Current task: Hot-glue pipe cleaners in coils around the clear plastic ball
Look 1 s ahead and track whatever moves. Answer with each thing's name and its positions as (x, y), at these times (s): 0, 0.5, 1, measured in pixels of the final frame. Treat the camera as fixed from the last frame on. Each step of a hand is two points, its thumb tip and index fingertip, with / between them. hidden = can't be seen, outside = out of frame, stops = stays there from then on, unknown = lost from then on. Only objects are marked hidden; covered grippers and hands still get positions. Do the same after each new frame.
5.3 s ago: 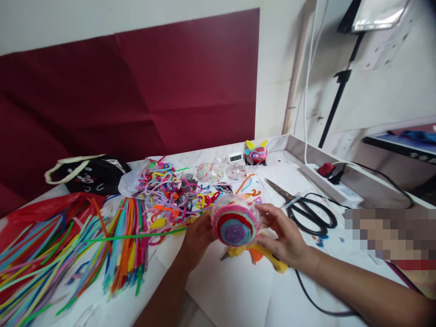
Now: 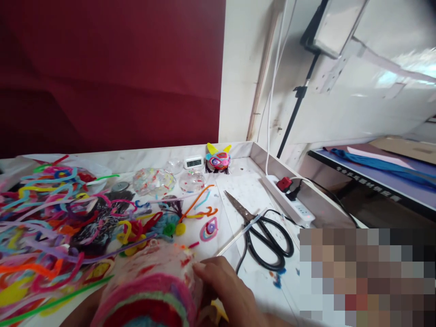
ball wrapped in colorful pipe cleaner coils: (150, 291) (151, 308) (165, 292)
right hand: (190, 323)/(195, 270) outside/(199, 265) outside/(197, 252)

